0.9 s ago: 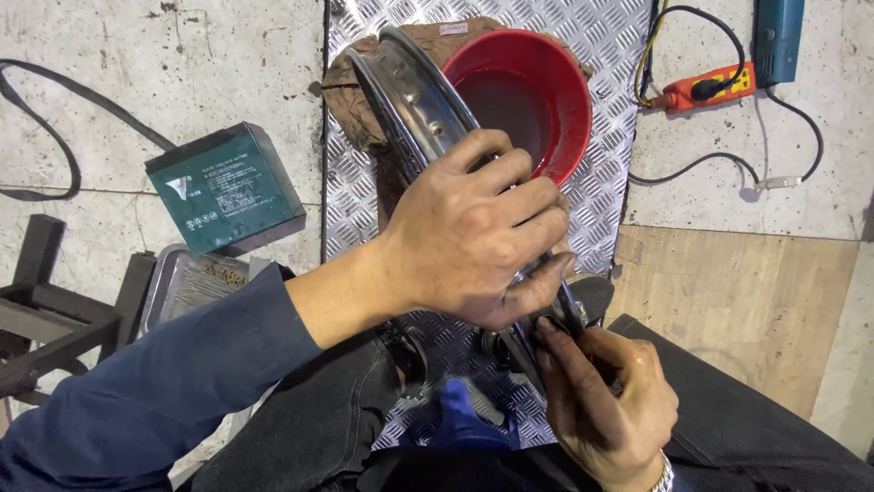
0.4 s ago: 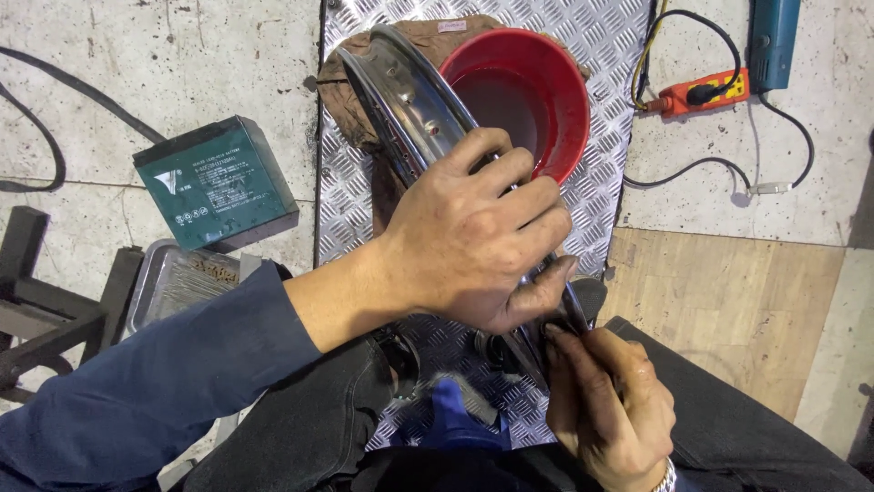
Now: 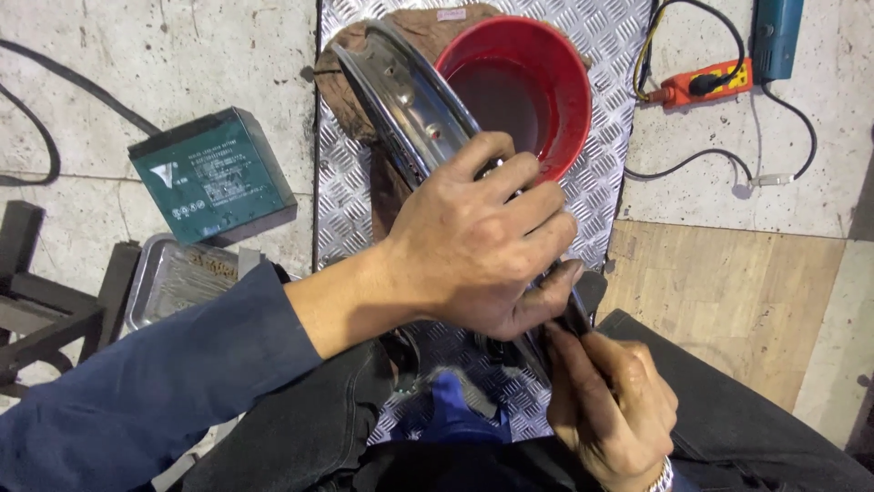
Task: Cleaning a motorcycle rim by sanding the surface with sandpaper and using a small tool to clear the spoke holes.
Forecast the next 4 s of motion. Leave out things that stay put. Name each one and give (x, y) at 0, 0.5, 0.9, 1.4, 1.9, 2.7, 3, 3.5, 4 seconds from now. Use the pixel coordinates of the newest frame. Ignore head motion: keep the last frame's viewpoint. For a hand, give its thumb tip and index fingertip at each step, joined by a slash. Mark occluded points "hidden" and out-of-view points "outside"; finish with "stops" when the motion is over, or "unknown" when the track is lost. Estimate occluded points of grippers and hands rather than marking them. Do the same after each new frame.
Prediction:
chrome motorcycle wheel rim: (457, 191) (455, 181) (456, 181) (455, 191) (453, 194) (451, 203) (453, 202) (455, 203) (460, 211)
small dark piece of sandpaper: (552, 329) (554, 327) (551, 325) (554, 326) (553, 326) (549, 329) (551, 334) (552, 341) (553, 350)
left hand: (581, 270)/(545, 230) (564, 241)/(535, 212) (572, 255)/(534, 220) (572, 257)/(536, 222) (576, 261)/(535, 225) (575, 270)/(530, 231) (574, 273)/(534, 232) (578, 275)/(540, 232) (578, 280)/(546, 241)
right hand: (560, 340)/(557, 331) (569, 336)/(561, 330) (565, 340)/(557, 327) (577, 353)/(559, 331) (574, 356)/(555, 329) (564, 338)/(570, 355) (560, 344)/(558, 336) (567, 350)/(561, 340) (563, 359)/(559, 349)

